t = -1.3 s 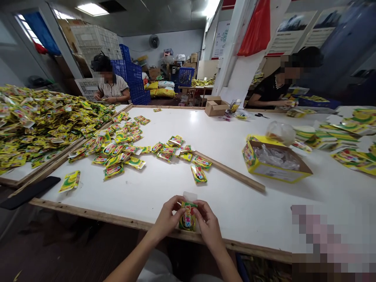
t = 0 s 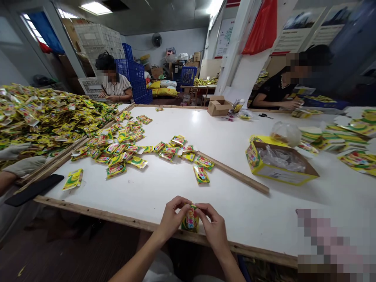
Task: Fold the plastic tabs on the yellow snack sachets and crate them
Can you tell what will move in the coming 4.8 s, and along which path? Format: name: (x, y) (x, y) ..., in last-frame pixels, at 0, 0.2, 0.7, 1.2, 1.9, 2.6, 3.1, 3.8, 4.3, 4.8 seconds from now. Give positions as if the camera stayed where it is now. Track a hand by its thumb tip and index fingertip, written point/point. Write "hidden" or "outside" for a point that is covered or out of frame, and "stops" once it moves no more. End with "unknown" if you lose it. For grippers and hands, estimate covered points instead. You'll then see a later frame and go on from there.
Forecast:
yellow snack sachet: (190, 218) (259, 252) hidden hidden hidden hidden hidden hidden hidden hidden
yellow snack sachet: (201, 175) (201, 175) (201, 184) (192, 210) (184, 214) (182, 217) (182, 217) hidden hidden hidden
long wooden stick: (233, 172) (233, 172) (233, 172) (233, 172) (233, 172) (233, 172) (233, 172) (233, 172) (232, 171) (217, 159)
left hand: (190, 204)/(192, 204) (194, 198)/(197, 193) (203, 205)/(205, 189) (190, 203)/(186, 196) (182, 207)/(184, 196) (182, 201)/(183, 201) (182, 207)/(184, 207) (171, 178)/(173, 176) (146, 166)/(146, 162) (121, 150)/(113, 146)
right hand: (200, 209)/(197, 208) (257, 231)/(256, 227) (224, 214)/(222, 212) (195, 206)/(199, 196) (192, 203)/(191, 196) (187, 203)/(186, 202) (185, 208)/(184, 206) (245, 197)/(243, 192) (242, 177)/(243, 174) (235, 171)/(237, 168)

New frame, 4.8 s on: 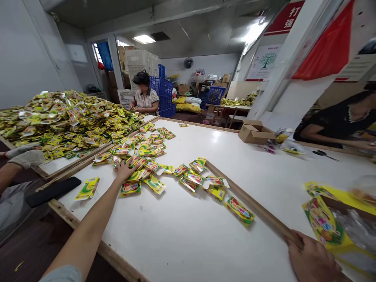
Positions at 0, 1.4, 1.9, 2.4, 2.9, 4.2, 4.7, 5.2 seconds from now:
long wooden stick: (258, 208) (290, 256) (301, 266) stops
bunch of yellow snack sachets: (140, 172) (193, 234) (196, 237) stops
yellow snack sachet: hidden hidden (214, 254) outside outside outside outside hidden
yellow snack sachet: hidden (220, 271) outside outside outside outside outside (227, 280)
left hand: (139, 165)/(132, 158) (187, 248)/(187, 225) (206, 263)/(201, 243) outside outside outside outside outside/(232, 254)
right hand: (289, 236)/(292, 231) outside outside outside outside outside outside outside

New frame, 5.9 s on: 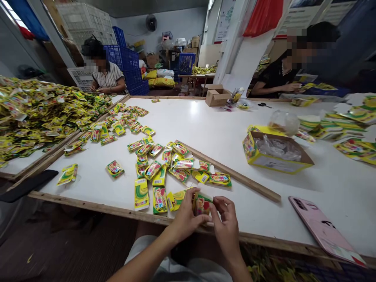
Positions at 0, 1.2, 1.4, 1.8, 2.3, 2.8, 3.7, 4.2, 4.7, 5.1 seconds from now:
yellow snack sachet: (202, 206) (205, 212) (205, 211) (205, 210) (253, 233) hidden hidden hidden hidden hidden
yellow snack sachet: (176, 200) (176, 200) (176, 200) (176, 200) (187, 194) (196, 198) (196, 208) (195, 207) (193, 209) (192, 207)
left hand: (207, 213)/(199, 191) (203, 200)/(206, 199) (203, 200)/(205, 200) (203, 200)/(206, 200) (189, 208)/(188, 189) (190, 214)/(183, 191) (187, 206)/(183, 208) (187, 207)/(183, 209) (187, 210)/(184, 212) (184, 206)/(187, 207)
right hand: (210, 204)/(214, 198) (211, 201)/(208, 199) (211, 202)/(209, 200) (211, 200)/(209, 201) (257, 222)/(253, 219) (204, 207)/(202, 202) (195, 211)/(196, 203) (194, 212)/(194, 204) (193, 212)/(193, 208) (191, 212)/(191, 207)

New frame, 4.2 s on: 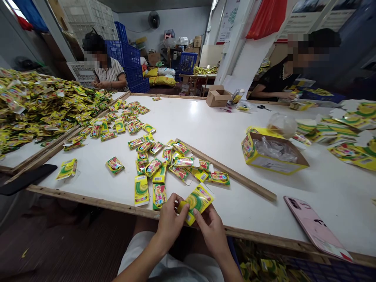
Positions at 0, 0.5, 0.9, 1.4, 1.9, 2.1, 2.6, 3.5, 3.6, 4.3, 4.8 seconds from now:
yellow snack sachet: (197, 203) (196, 205) (195, 203) (192, 202) (191, 202) (190, 201) (189, 201) (187, 200) (188, 200) (186, 199) (188, 194)
left hand: (187, 204)/(183, 206) (188, 206)/(185, 208) (185, 203)/(187, 203) (183, 203)/(180, 198) (183, 201)/(180, 198) (182, 201)/(180, 197) (181, 200)/(179, 197) (181, 202)/(180, 198) (181, 202)/(180, 197) (181, 202)/(177, 198) (179, 197)/(175, 190)
right hand: (194, 209)/(194, 201) (194, 209)/(193, 205) (192, 208)/(191, 204) (190, 208)/(189, 205) (188, 207)/(187, 205) (187, 208)/(187, 208) (186, 207)/(186, 206) (185, 206)/(186, 210) (185, 205)/(185, 208) (184, 205)/(184, 204) (186, 199)/(188, 194)

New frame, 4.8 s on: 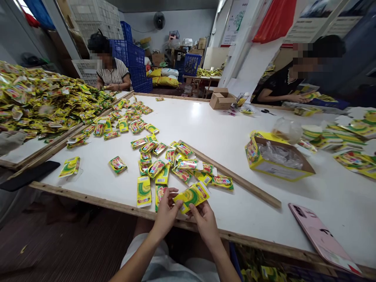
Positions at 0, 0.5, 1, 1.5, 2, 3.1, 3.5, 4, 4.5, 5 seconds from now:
yellow snack sachet: (192, 197) (191, 201) (188, 209) (188, 209) (187, 210) (183, 209) (195, 206) stops
left hand: (183, 199)/(179, 192) (187, 195)/(181, 183) (187, 203)/(182, 191) (187, 204)/(182, 191) (185, 204)/(178, 190) (177, 185)/(181, 188) (194, 202)/(192, 195) (193, 203)/(194, 194) (193, 198)/(195, 194) (192, 193)/(194, 192)
right hand: (190, 202)/(191, 197) (194, 197)/(193, 197) (190, 198)/(192, 197) (189, 198)/(193, 198) (186, 199)/(192, 200) (192, 207)/(186, 195) (195, 203)/(194, 199) (200, 197)/(197, 195) (199, 198)/(196, 194) (198, 195)/(198, 193)

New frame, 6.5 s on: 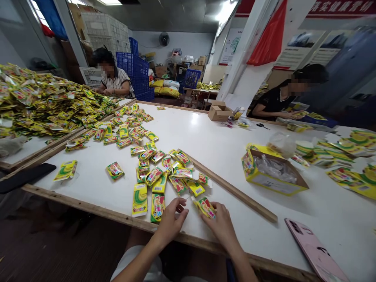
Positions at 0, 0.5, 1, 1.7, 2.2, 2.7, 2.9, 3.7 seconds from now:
yellow snack sachet: (205, 208) (185, 217) (185, 217) (186, 217) (195, 223) hidden hidden hidden
yellow snack sachet: (153, 176) (153, 176) (153, 176) (153, 176) (153, 176) (155, 175) (171, 193) (180, 216)
left hand: (187, 208)/(187, 202) (184, 206)/(184, 200) (183, 206)/(184, 198) (188, 202)/(189, 202) (184, 207)/(186, 203) (159, 181)/(152, 169) (174, 201)/(166, 188) (177, 208)/(179, 200)
right hand: (203, 210)/(209, 204) (191, 210)/(192, 202) (193, 204)/(193, 199) (193, 203)/(191, 201) (208, 216)/(204, 215) unknown

